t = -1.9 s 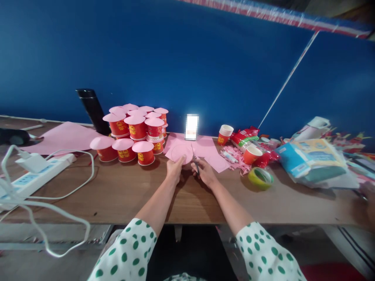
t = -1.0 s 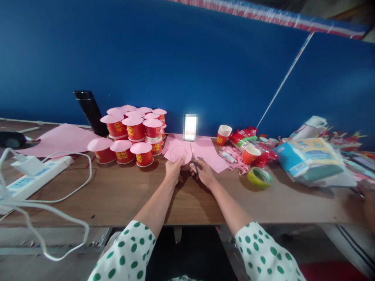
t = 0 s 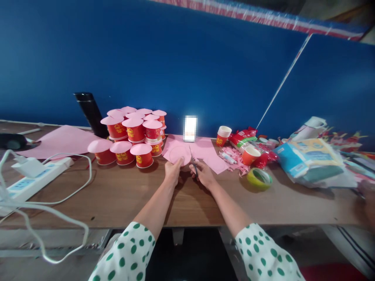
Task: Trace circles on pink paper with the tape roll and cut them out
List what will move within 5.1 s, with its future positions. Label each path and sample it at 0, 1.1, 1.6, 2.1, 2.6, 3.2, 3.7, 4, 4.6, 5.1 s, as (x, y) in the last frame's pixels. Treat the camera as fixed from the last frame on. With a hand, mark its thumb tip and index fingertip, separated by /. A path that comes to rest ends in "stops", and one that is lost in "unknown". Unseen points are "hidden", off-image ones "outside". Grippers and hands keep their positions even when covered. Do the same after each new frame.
small pink paper piece with traced circle: (178, 155) (178, 154) (178, 154) (178, 154) (178, 154) (178, 152) (178, 151) (181, 143) stops
black-handled scissors: (194, 163) (194, 163) (194, 163) (194, 163) (197, 161) (200, 159) (198, 159) (199, 154) (196, 153) (196, 152)
left hand: (184, 157)/(182, 156) (184, 156)/(182, 155) (184, 156)/(182, 156) (184, 157)/(181, 156) (184, 157)/(182, 157) (183, 157)/(181, 158) (185, 156)/(181, 156) (189, 146)/(185, 149) (189, 147)/(189, 151) (190, 148)/(189, 150)
right hand: (190, 166)/(189, 164) (190, 166)/(188, 164) (189, 167)/(188, 164) (190, 167)/(189, 164) (194, 161)/(196, 159) (196, 161)/(201, 162) (194, 162)/(196, 157) (196, 153)/(196, 154) (193, 155)/(192, 156) (193, 155)/(192, 155)

